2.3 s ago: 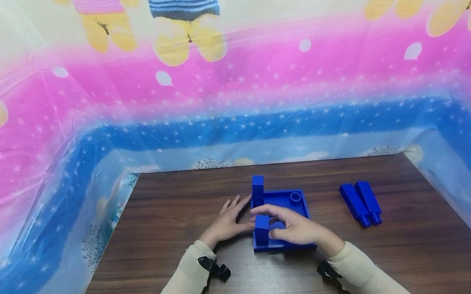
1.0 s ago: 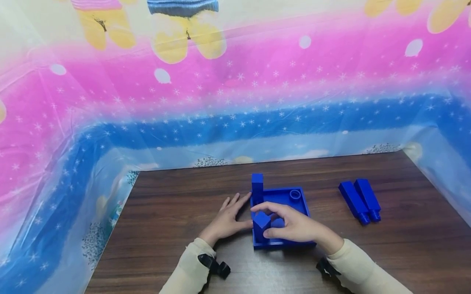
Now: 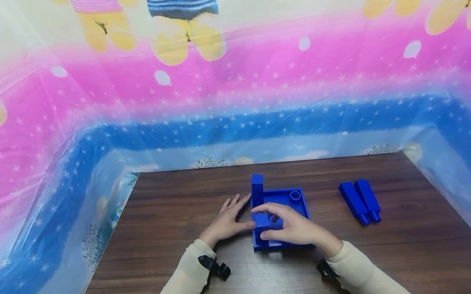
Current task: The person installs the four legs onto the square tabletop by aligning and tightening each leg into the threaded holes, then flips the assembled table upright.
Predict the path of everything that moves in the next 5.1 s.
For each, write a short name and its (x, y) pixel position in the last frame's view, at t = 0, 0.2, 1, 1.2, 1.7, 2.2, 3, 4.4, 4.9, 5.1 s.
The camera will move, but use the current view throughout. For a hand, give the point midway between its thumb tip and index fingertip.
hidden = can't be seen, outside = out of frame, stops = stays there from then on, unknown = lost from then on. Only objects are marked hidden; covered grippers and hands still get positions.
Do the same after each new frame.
right hand: (250, 218) (250, 219) (249, 222) (249, 222) (250, 224) (250, 225) (250, 218) (262, 217) (275, 211) (281, 208)

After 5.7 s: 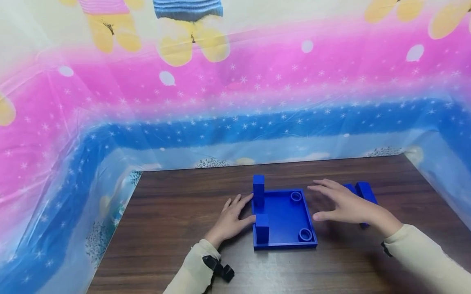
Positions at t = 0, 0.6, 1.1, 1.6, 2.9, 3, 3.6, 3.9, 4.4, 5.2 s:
blue square table leg: (355, 203) (353, 204) (352, 204) (348, 214) (318, 187) (315, 183) (302, 180) stops
right hand: (303, 198) (316, 197) (320, 197) (326, 201) (307, 176) (305, 173) (293, 171) (290, 173) stops

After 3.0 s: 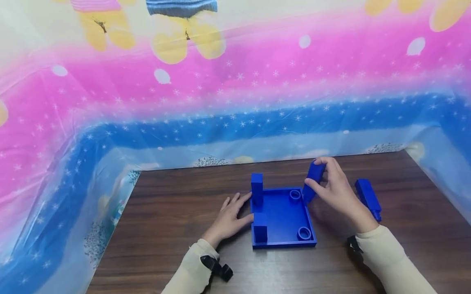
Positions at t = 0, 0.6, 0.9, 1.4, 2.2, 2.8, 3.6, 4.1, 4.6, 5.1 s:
blue square table leg: (313, 182) (300, 179) (297, 181) (298, 181) (300, 180) (297, 181) stops
right hand: (303, 171) (292, 169) (288, 171) (289, 170) (288, 171) (288, 172) (294, 179) stops

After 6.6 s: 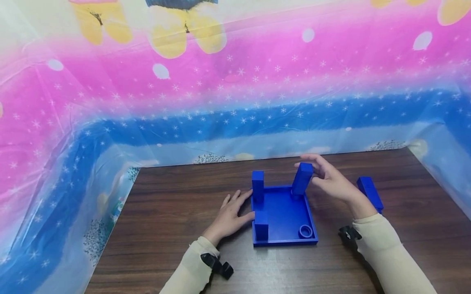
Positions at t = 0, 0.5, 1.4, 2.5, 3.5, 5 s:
right hand: (298, 167) (295, 169) (292, 170) (292, 171) stops

